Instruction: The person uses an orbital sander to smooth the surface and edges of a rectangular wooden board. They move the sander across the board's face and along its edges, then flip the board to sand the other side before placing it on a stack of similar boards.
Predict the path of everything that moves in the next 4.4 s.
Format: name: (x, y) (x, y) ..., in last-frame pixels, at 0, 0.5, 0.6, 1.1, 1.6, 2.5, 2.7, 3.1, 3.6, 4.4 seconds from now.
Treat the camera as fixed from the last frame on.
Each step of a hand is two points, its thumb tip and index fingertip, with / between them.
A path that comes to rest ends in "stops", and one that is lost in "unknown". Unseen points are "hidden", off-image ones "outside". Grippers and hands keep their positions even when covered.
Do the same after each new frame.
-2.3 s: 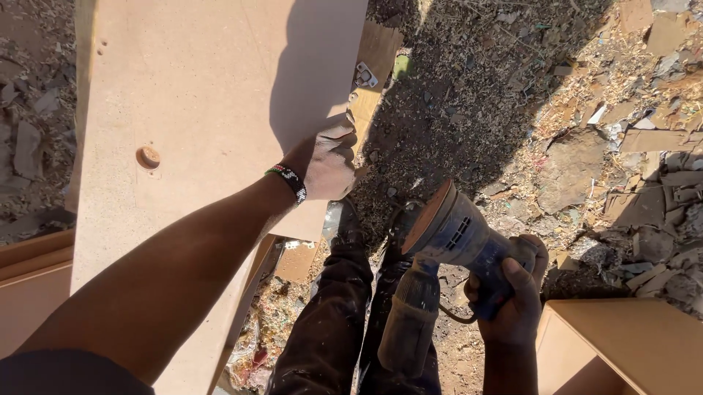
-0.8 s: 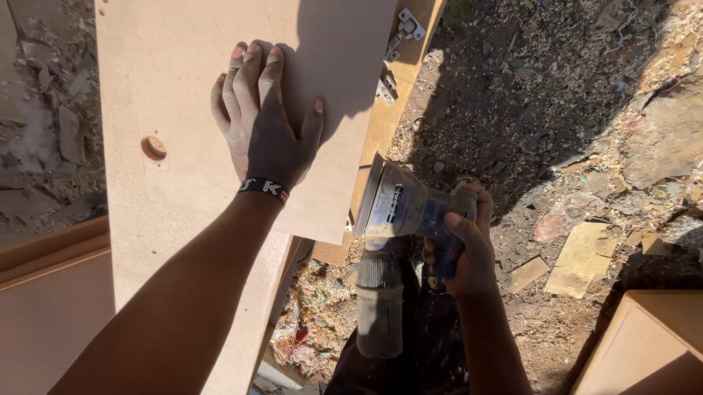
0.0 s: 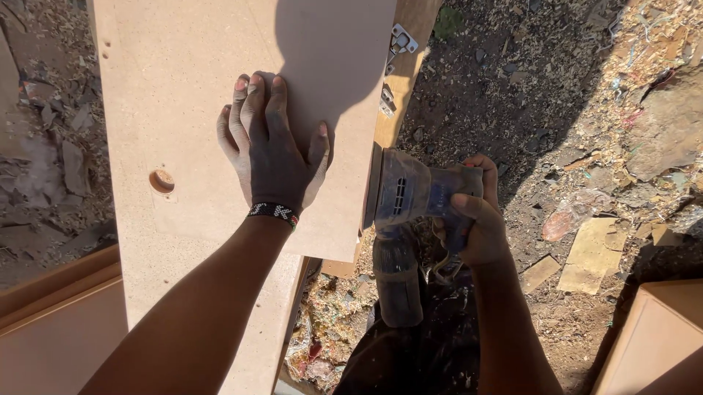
blue orbital sander: (417, 193) (409, 228) (404, 239) (436, 141) (391, 273) (403, 228) (428, 164) (424, 208) (454, 231) (493, 359)
rectangular wooden board with two hinge holes: (247, 110) (248, 109) (247, 111) (250, 114) (248, 109) (253, 104) (255, 104) (252, 102) (255, 95) (255, 95)
left hand: (319, 124)/(277, 81) (319, 124)/(278, 81) (319, 125)/(278, 81) (318, 124)/(281, 82) (306, 121)/(281, 82) (322, 123)/(282, 82) (322, 123)/(282, 80) (317, 126)/(283, 84) (311, 152)/(346, 97) (396, 297)/(441, 302)
right hand: (457, 203)/(465, 172) (443, 238)/(451, 209) (438, 248)/(445, 220) (474, 156)/(497, 121) (402, 309)/(442, 278) (436, 214)/(422, 197) (467, 156)/(459, 138) (463, 217)/(480, 188) (512, 264)/(535, 204) (540, 383)/(564, 317)

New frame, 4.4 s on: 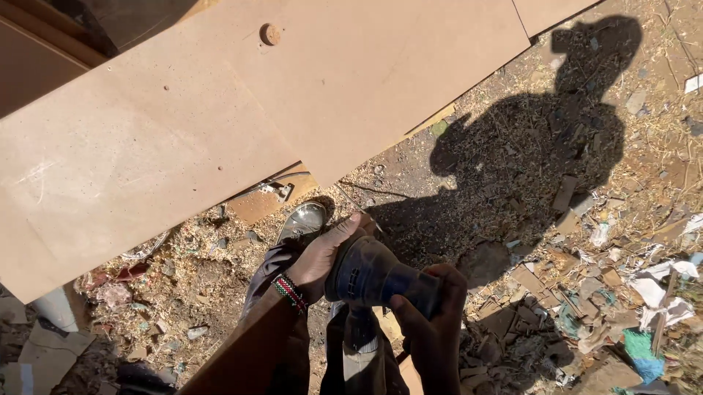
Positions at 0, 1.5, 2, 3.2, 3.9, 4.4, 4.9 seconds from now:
blue orbital sander: (379, 279) (344, 220) (357, 177) (358, 182) (304, 184) (268, 143) (264, 145)
rectangular wooden board with two hinge holes: (368, 55) (368, 55) (361, 62) (370, 56) (311, 97) (309, 122) (312, 104)
left hand: (357, 214)/(375, 234) (330, 194)/(333, 200) (331, 183)/(341, 163) (352, 162)/(338, 160) (289, 182)/(288, 180) (301, 213)/(272, 190) (315, 177)/(274, 146)
right hand: (397, 297)/(428, 270) (340, 237)/(365, 186) (357, 196)/(391, 145) (358, 200)/(399, 152) (302, 199)/(324, 136) (272, 151)/(268, 91) (270, 155)/(256, 94)

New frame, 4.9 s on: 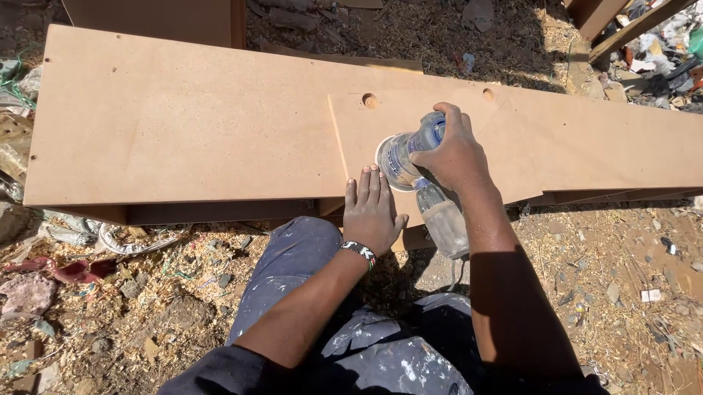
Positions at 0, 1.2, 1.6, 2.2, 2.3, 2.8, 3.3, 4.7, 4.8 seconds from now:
blue orbital sander: (412, 151) (414, 153) (418, 144) (458, 270) (468, 290) (451, 308) (390, 293) (349, 309) (352, 301)
rectangular wooden board with two hinge holes: (437, 154) (436, 158) (447, 134) (470, 128) (470, 128) (455, 142) (410, 133) stops
left hand: (405, 218)/(383, 176) (359, 124)/(341, 103) (379, 222)/(353, 202) (378, 286)/(377, 289) (388, 281)/(388, 293) (368, 219)/(347, 232) (305, 235)/(291, 246) (358, 265)/(341, 259) (377, 243)/(366, 235)
right hand: (417, 159)/(435, 110) (422, 168)/(430, 114) (414, 150)/(427, 118) (468, 285)/(492, 249) (473, 310)/(511, 278) (453, 329)/(495, 316) (384, 324)/(433, 321) (358, 325)/(375, 346) (359, 321)/(374, 342)

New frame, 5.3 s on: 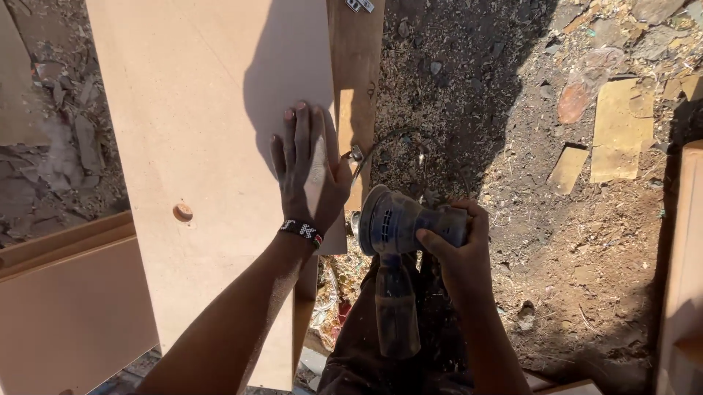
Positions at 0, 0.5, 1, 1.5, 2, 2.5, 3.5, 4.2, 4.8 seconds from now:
blue orbital sander: (406, 225) (418, 223) (418, 224) (423, 228) (420, 227) (410, 226) (386, 210) (391, 190) (390, 139)
rectangular wooden board with two hinge holes: (225, 121) (229, 111) (229, 113) (233, 123) (233, 125) (231, 130) (233, 105) (223, 84) (231, 82)
left hand: (343, 166)/(319, 110) (336, 120)/(315, 54) (340, 223)/(323, 175) (337, 119)/(315, 69) (346, 220)/(323, 182) (321, 121)/(310, 126) (321, 108)/(309, 133) (328, 106)/(305, 136) (327, 96)/(304, 127)
right hand: (424, 231)/(456, 205) (438, 235)/(466, 205) (441, 235)/(468, 206) (443, 239)/(471, 208) (442, 241)/(469, 212) (436, 239)/(463, 211) (407, 216)/(434, 194) (408, 189)/(427, 162) (415, 138)/(432, 112)

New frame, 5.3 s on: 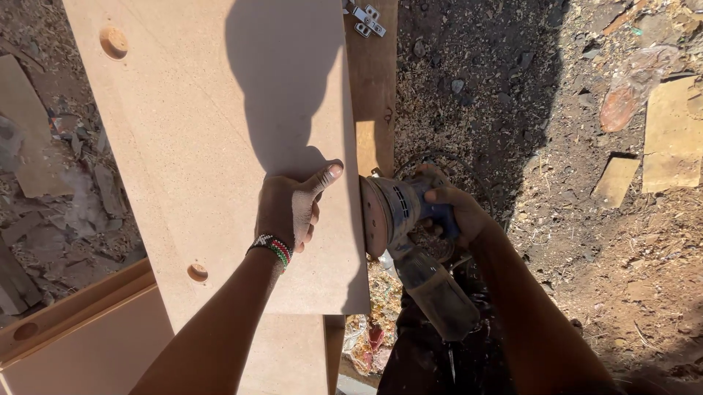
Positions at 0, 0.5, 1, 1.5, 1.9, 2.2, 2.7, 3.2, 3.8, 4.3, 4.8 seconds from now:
blue orbital sander: (404, 211) (403, 226) (408, 182) (399, 261) (379, 173) (405, 151) (443, 319) (521, 378) (478, 302) (450, 290) (436, 282)
left hand: (345, 167)/(319, 206) (347, 165)/(320, 207) (343, 164)/(321, 211) (293, 147)/(297, 205) (288, 147)/(292, 200) (293, 154)/(295, 202) (334, 242)/(406, 193) (386, 291)/(460, 243) (378, 340)/(451, 286) (343, 338)/(398, 290) (389, 265)/(403, 277)
right hand: (427, 196)/(418, 175) (417, 207)/(405, 187) (435, 188)/(458, 151) (420, 287)/(451, 242) (396, 204)/(426, 149) (427, 181)/(472, 107) (491, 360)/(538, 295) outside/(608, 339) (541, 286)/(533, 265) (499, 265)/(486, 256) (493, 272)/(480, 253)

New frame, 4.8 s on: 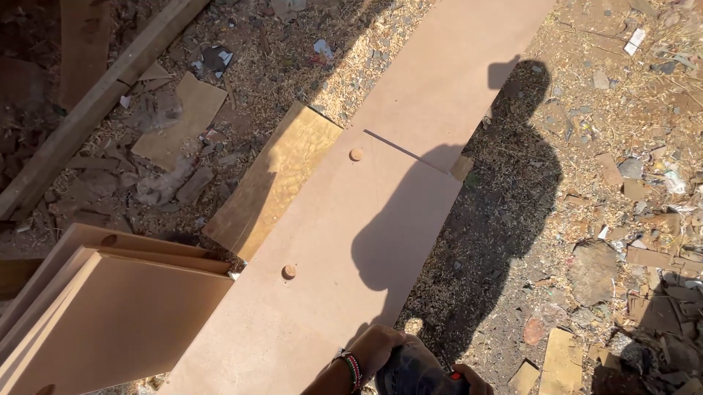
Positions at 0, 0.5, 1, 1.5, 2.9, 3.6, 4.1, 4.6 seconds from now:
blue orbital sander: (417, 373) (457, 371) (479, 358) (478, 360) (470, 364) (454, 354) (444, 344) (451, 342)
rectangular wooden board with two hinge holes: (360, 239) (360, 239) (359, 223) (352, 220) (344, 244) (335, 239) (352, 247) (352, 247)
left hand: (407, 336)/(412, 349) (429, 338)/(431, 336) (383, 335)/(387, 312) (381, 321)/(374, 317) (368, 329)/(380, 320) (421, 218)/(438, 180) (440, 223)/(444, 209) (423, 246)/(429, 207)
right hand: (459, 379)/(454, 364) (455, 393)/(486, 370) (477, 379)/(508, 361) (479, 382)/(505, 364) (474, 386)/(503, 371) (458, 378)/(488, 362) (444, 368)/(472, 353) (447, 363)/(477, 349)

